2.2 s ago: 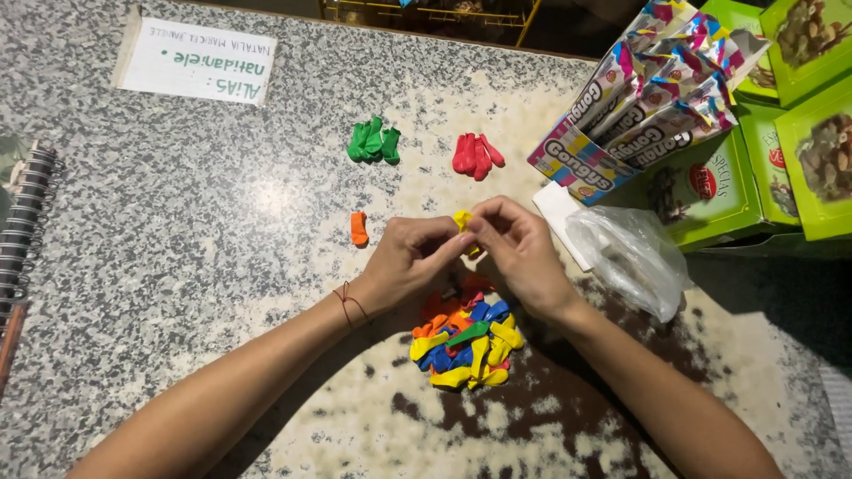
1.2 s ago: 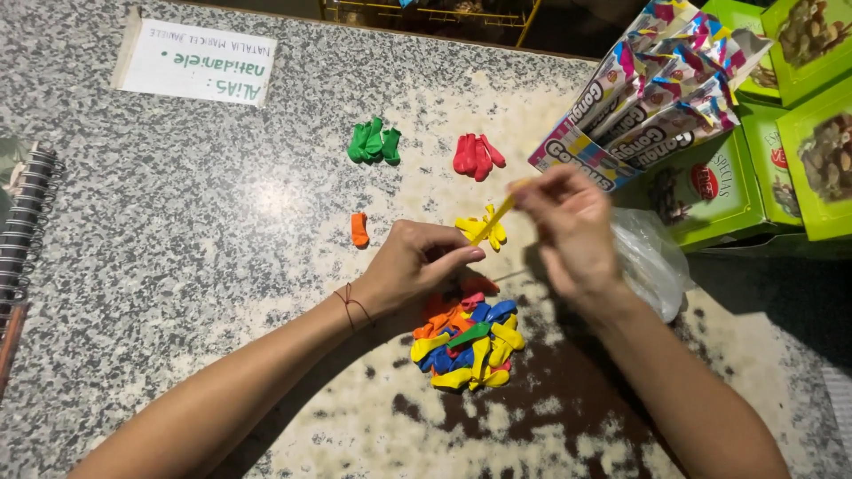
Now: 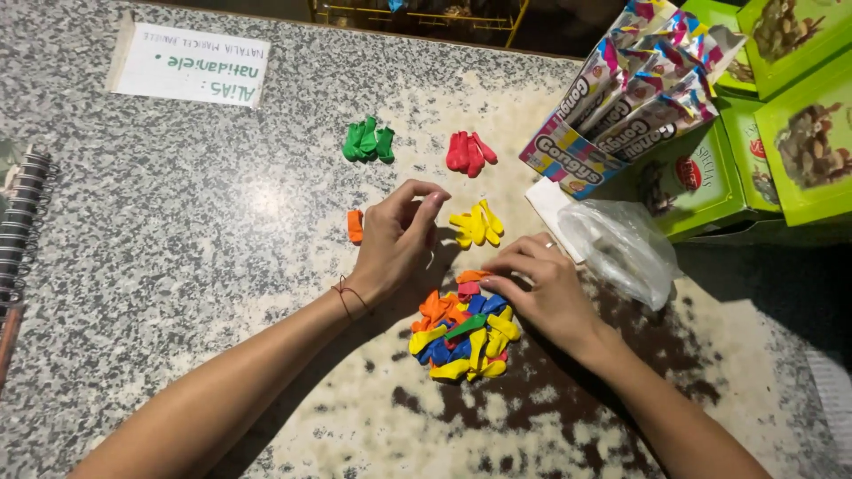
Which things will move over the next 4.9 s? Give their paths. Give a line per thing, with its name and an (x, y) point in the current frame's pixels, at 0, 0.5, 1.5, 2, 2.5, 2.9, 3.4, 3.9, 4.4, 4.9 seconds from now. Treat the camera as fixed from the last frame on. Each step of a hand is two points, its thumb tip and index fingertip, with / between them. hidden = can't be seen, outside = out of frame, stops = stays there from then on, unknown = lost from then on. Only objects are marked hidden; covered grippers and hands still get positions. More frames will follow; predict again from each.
orange balloon: (473, 277) (471, 199) (454, 211) (471, 218) (475, 221) (535, 199) (486, 191) (359, 223) (372, 212) (372, 212)
left hand: (438, 197)/(449, 198) (475, 237)/(475, 232) (466, 226)/(450, 246) (473, 239)/(471, 250) (470, 239)/(478, 240) (483, 267)/(477, 272) (487, 278)/(471, 278) (488, 321)/(458, 310) (430, 208)/(441, 240) (441, 207)/(448, 240)
right hand: (481, 279)/(484, 269) (475, 209)/(476, 195) (471, 213)/(464, 216) (461, 228)/(466, 217) (461, 237)/(476, 212) (590, 151)/(623, 140) (480, 194)/(502, 166) (361, 223)/(356, 186) (458, 264)/(460, 257) (468, 286)/(466, 280)

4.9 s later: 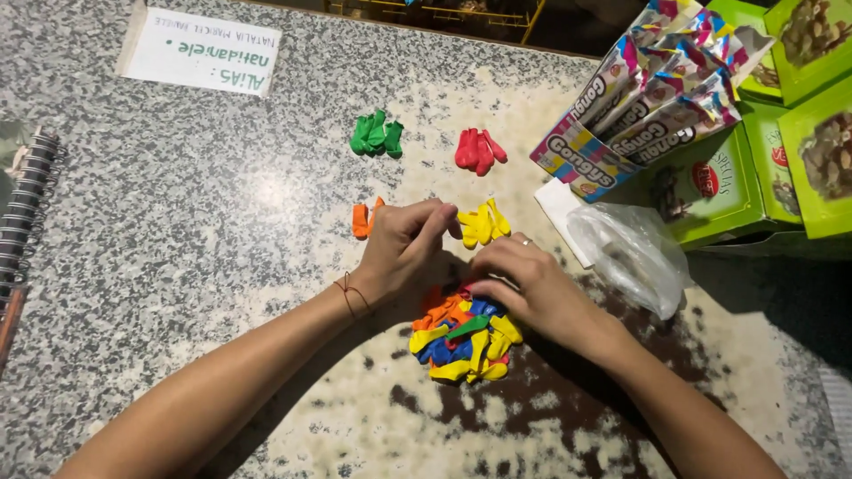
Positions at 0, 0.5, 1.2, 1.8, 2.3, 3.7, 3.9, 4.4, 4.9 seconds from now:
red balloon: (467, 289) (476, 250) (465, 208) (466, 212) (467, 216) (466, 212) (474, 204) (497, 205) (478, 208)
left hand: (448, 206)/(453, 240) (456, 209)/(455, 243) (466, 214)/(463, 222) (464, 210)/(464, 231) (463, 219)/(464, 211) (474, 235)/(460, 249) (474, 231)/(468, 244) (479, 238)/(478, 245) (469, 233)/(470, 238)
right hand: (472, 287)/(470, 281) (480, 256)/(479, 250) (465, 217)/(465, 197) (442, 254)/(452, 210) (465, 224)/(465, 211) (459, 225)/(459, 219) (467, 214)/(467, 211) (504, 194)/(504, 190) (490, 201)/(498, 194)

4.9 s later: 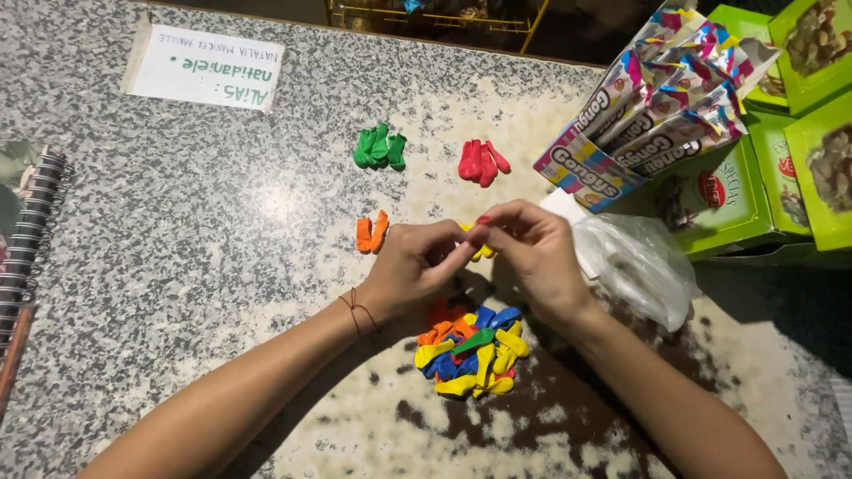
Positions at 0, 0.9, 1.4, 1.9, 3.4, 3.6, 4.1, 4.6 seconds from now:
red balloon: (482, 222) (478, 159) (481, 165) stops
blue balloon: (506, 317) (506, 317) (506, 317) (509, 318) (463, 230) (465, 240) (480, 234) (485, 230)
left hand: (473, 247)/(474, 251) (476, 251)/(474, 270) (465, 229)/(463, 261) (465, 233)/(465, 261) (473, 242)/(455, 272) (478, 256)/(460, 275) (479, 254)/(478, 268) (477, 258)/(472, 272)
right hand: (494, 215)/(502, 208) (472, 153)/(480, 126) (505, 322)/(498, 301) (524, 330)/(525, 324) (473, 235)/(470, 243) (464, 235)/(454, 235) (479, 230)/(485, 224) (475, 246)/(491, 207)

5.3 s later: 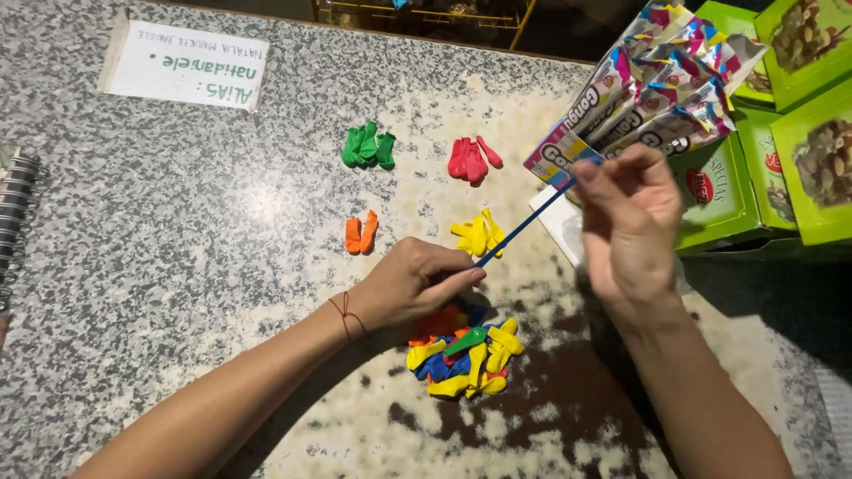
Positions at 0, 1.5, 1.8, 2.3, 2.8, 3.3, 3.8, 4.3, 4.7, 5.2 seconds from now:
blue balloon: (530, 218) (300, 191) stops
blue balloon: (477, 314) (477, 314) (477, 314) (472, 283) (466, 241) (472, 239) (466, 233) (473, 230) (474, 233) (554, 202)
left hand: (482, 272)/(477, 292) (475, 269)/(451, 294) (435, 211)/(445, 260) (448, 221)/(440, 272) (483, 271)/(466, 268) (472, 252)/(466, 271) (473, 254)/(461, 273) (472, 258)/(470, 266) (478, 261)/(472, 264) (479, 269)/(473, 281)
right hand: (587, 166)/(620, 157) (339, 180)/(338, 146) (476, 309)/(472, 297) (481, 296)/(487, 289) (466, 251)/(470, 236) (477, 236)/(478, 237) (473, 226)/(465, 226) (465, 238)/(466, 230) (463, 238)/(479, 221) (624, 154)/(656, 148)

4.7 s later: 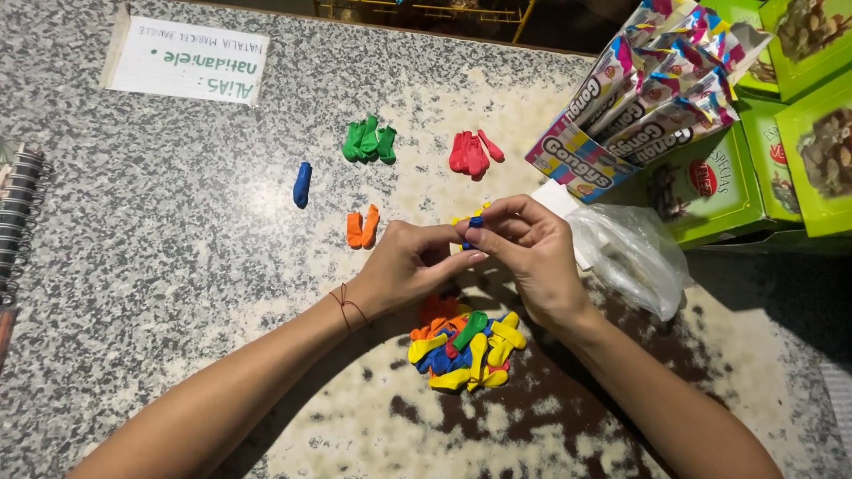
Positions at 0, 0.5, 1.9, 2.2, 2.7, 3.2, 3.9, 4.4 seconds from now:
blue balloon: (474, 226) (554, 195) (310, 197) (316, 188) stops
green balloon: (471, 330) (471, 330) (471, 330) (471, 330) (471, 330) (471, 330) (467, 340) (463, 314)
left hand: (478, 255)/(472, 258) (479, 263)/(473, 275) (475, 272)/(448, 293) (481, 273)/(451, 294) (440, 216)/(419, 263) (444, 219)/(427, 267) stops
right hand: (463, 232)/(479, 214) (624, 146)/(657, 139) (293, 197)/(284, 165) (308, 185)/(301, 152) (468, 240)/(463, 226) (476, 331)/(483, 320) (477, 337)/(478, 327) (479, 326)/(475, 314)

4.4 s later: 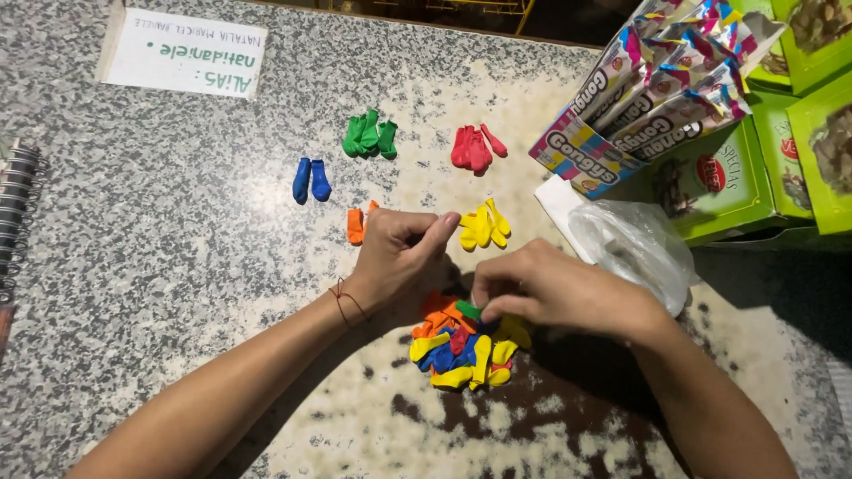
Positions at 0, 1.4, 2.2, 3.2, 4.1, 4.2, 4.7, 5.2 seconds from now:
green balloon: (469, 310) (478, 287) (462, 214) (460, 206) (463, 211) (473, 210) (500, 199) (369, 126)
left hand: (455, 215)/(436, 266) (455, 218)/(451, 282) (484, 242)/(462, 258) (471, 231)/(454, 247) (473, 238)/(452, 259) (474, 239)/(454, 262) (480, 245)/(467, 265) (446, 206)/(447, 240)
right hand: (485, 323)/(481, 310) (489, 282)/(469, 282) (477, 221)/(472, 206) (453, 227)/(460, 220) (448, 220)/(446, 215) (462, 213)/(459, 211) (524, 151)/(550, 135) (357, 130)/(360, 91)

